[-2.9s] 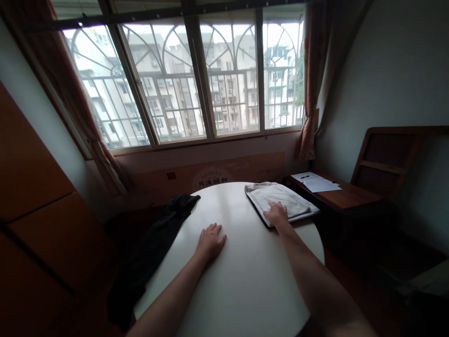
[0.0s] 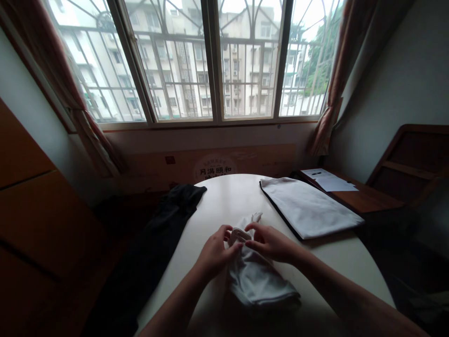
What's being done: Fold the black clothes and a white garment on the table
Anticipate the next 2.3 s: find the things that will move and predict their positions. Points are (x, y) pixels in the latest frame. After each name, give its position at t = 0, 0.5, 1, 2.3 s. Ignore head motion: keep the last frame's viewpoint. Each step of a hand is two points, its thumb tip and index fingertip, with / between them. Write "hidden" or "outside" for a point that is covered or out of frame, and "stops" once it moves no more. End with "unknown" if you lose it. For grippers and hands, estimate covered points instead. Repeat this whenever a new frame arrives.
white garment: (254, 267) (255, 260) (247, 265) (240, 286)
left hand: (239, 244)/(237, 234) (238, 252)/(238, 235) (227, 255)/(233, 254) (248, 235)/(248, 232)
right hand: (246, 245)/(245, 238) (273, 202)/(270, 196) (263, 233)/(255, 220) (245, 243)/(246, 248)

